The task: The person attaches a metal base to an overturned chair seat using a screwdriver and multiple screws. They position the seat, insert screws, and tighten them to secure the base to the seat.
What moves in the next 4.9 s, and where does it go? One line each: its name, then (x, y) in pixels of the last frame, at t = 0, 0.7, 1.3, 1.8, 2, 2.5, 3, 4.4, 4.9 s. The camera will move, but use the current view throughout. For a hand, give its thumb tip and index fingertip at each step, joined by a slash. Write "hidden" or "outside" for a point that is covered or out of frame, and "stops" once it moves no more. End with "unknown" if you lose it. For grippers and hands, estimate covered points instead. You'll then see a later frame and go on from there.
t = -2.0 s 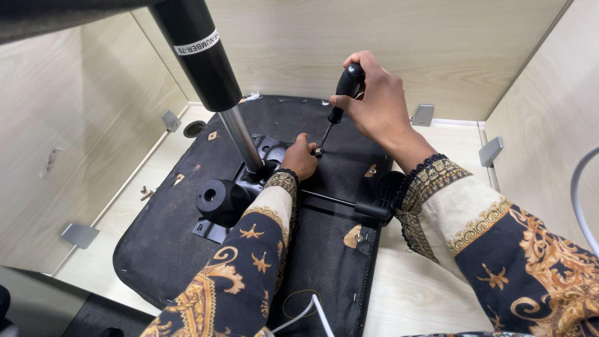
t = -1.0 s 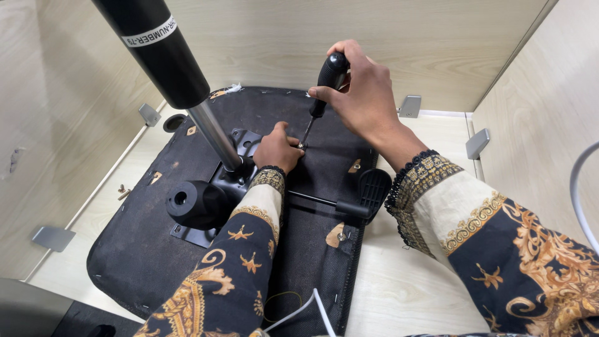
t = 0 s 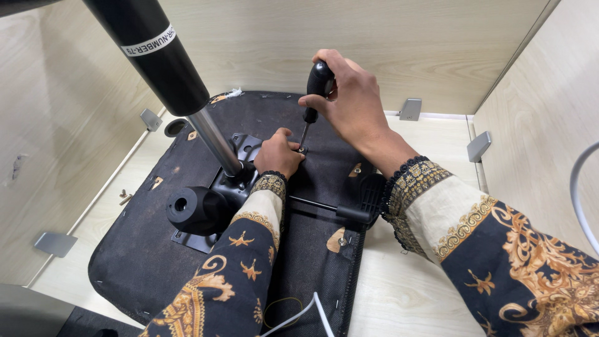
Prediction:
black-handled screwdriver: (314, 103) (301, 101) (300, 100) (297, 105) (296, 99) (295, 104) (300, 102) stops
left hand: (301, 156)/(287, 135) (302, 146)/(301, 146) (306, 144)/(300, 145) (301, 147)/(296, 146) (307, 148)/(294, 148) (305, 147)/(294, 149) (303, 148)/(296, 146) (309, 148)/(294, 148) (309, 147)/(295, 147)
right hand: (298, 104)/(317, 63) (297, 97)/(293, 58) (281, 79)/(296, 58) (284, 81)/(287, 67) (298, 74)/(285, 52) (282, 81)/(284, 61) (300, 84)/(291, 58) (291, 91)/(291, 75) (288, 97)/(293, 69)

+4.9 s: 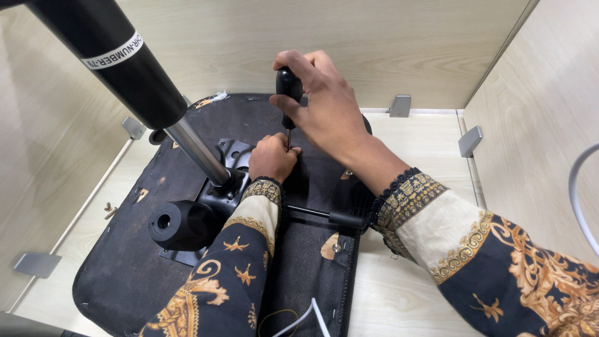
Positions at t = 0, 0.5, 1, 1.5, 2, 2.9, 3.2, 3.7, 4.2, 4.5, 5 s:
black-handled screwdriver: (289, 108) (293, 111) (304, 129) (356, 135) (345, 160) (320, 153) stops
right hand: (276, 101)/(279, 71) (269, 104)/(279, 99) (294, 127)/(312, 103) (373, 138)/(374, 124) (352, 167)/(362, 168) (325, 162)/(336, 169) (323, 164)/(337, 170) stops

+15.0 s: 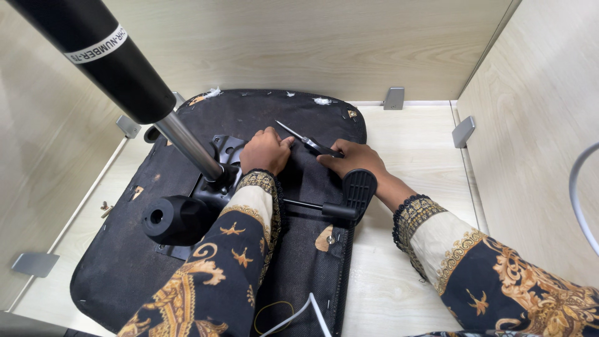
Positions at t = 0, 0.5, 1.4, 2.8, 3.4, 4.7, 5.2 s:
black-handled screwdriver: (316, 147) (317, 148) (341, 117) (379, 71) (371, 60) (378, 54) (371, 53)
small metal screw: hidden hidden (279, 125) (346, 115) stops
left hand: (291, 139)/(276, 145) (298, 140)/(276, 142) (285, 121)/(277, 124) (348, 117)/(346, 110) (348, 117)/(345, 110) stops
right hand: (318, 160)/(334, 163) (318, 160)/(334, 162) (346, 128)/(362, 114) (382, 66)/(396, 30) (363, 37)/(390, 7) (371, 20)/(391, 16) (367, 27)/(385, 0)

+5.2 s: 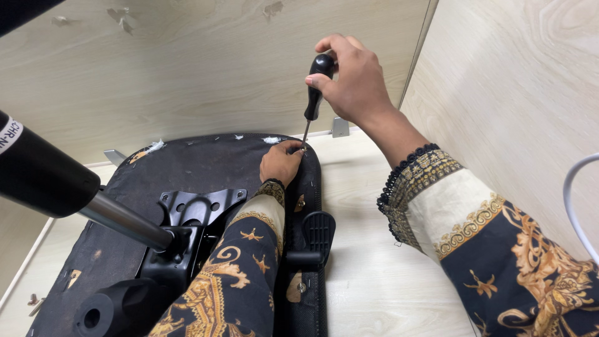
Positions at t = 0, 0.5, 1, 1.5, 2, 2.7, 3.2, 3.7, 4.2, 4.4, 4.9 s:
right hand: (306, 79)/(318, 56) (303, 72)/(298, 57) (314, 69)/(301, 56) (315, 71)/(303, 57) (305, 71)/(299, 51) (312, 80)/(302, 65) (306, 82)/(302, 63) (302, 83)/(305, 62) (319, 74)/(308, 54) (309, 74)/(308, 62) (314, 78)/(311, 59)

